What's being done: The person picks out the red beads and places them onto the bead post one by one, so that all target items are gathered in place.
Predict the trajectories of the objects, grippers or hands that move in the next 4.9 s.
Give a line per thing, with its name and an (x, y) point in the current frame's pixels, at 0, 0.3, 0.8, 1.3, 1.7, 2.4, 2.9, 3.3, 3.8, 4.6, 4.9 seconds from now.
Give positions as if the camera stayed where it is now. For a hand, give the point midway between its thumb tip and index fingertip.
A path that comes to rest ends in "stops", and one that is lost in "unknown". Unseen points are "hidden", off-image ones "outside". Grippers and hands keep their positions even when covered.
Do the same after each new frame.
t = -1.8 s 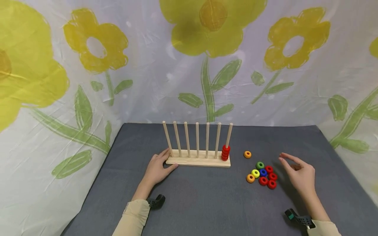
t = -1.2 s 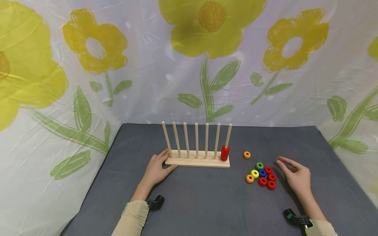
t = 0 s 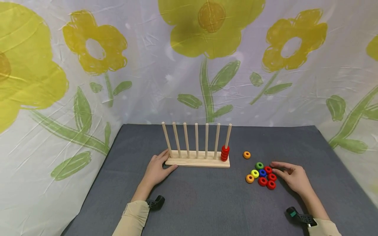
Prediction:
red wooden bead: (268, 170) (268, 170) (267, 169) (267, 169) (267, 169) (268, 167) (269, 166) (268, 164) (268, 161) (265, 156) (264, 153)
right hand: (265, 166) (265, 168) (263, 168) (262, 169) (262, 169) (262, 168) (263, 166) (263, 164) (262, 161) (259, 156) (258, 154)

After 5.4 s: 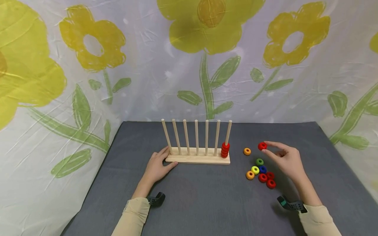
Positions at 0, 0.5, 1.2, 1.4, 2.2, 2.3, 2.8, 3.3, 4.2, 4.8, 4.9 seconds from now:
red wooden bead: (262, 146) (259, 144) (253, 139) (251, 139) (244, 133) (243, 132) (240, 128) (240, 123) (236, 119) stops
right hand: (257, 147) (254, 144) (248, 141) (247, 140) (239, 134) (239, 133) (236, 129) (237, 125) (232, 120) stops

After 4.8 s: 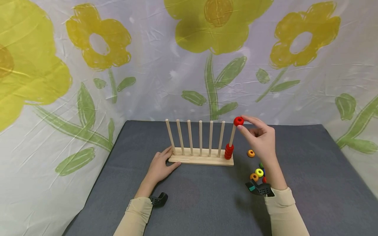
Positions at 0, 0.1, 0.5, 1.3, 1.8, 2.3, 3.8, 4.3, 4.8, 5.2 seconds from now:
red wooden bead: (239, 121) (238, 121) (238, 121) (236, 121) (236, 122) (235, 123) (230, 144) stops
right hand: (235, 122) (234, 122) (234, 122) (231, 122) (231, 123) (230, 124) (231, 125) (230, 126) (233, 126) (237, 130)

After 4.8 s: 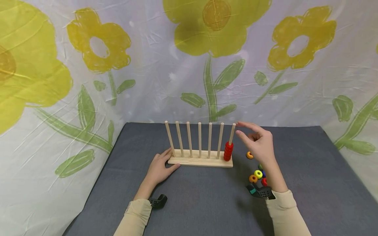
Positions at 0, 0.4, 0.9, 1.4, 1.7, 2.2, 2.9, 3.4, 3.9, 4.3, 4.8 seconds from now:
right hand: (232, 128) (235, 131) (241, 138) (251, 143) (257, 146) (264, 154) (270, 163) (266, 166) (267, 169) (270, 172) (269, 176)

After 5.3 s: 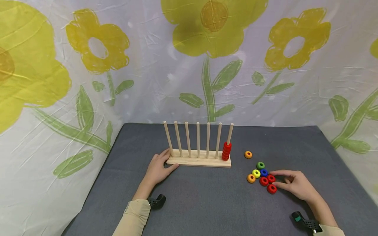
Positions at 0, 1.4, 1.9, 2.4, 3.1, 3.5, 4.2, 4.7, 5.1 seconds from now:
red wooden bead: (271, 178) (271, 178) (272, 174) (272, 171) (271, 164) (270, 160) (264, 152) (260, 148) (257, 146)
right hand: (265, 178) (265, 178) (266, 174) (266, 170) (266, 164) (264, 160) (257, 153) (253, 148) (251, 146)

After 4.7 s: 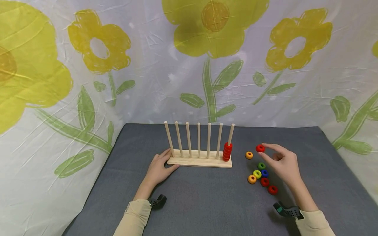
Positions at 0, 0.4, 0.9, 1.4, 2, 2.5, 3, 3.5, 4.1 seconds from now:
red wooden bead: (260, 149) (258, 146) (253, 142) (249, 136) (246, 130) (243, 127) (240, 123) (235, 122) (233, 123)
right hand: (254, 149) (252, 147) (247, 143) (244, 137) (241, 132) (238, 128) (235, 124) (231, 123) (229, 124)

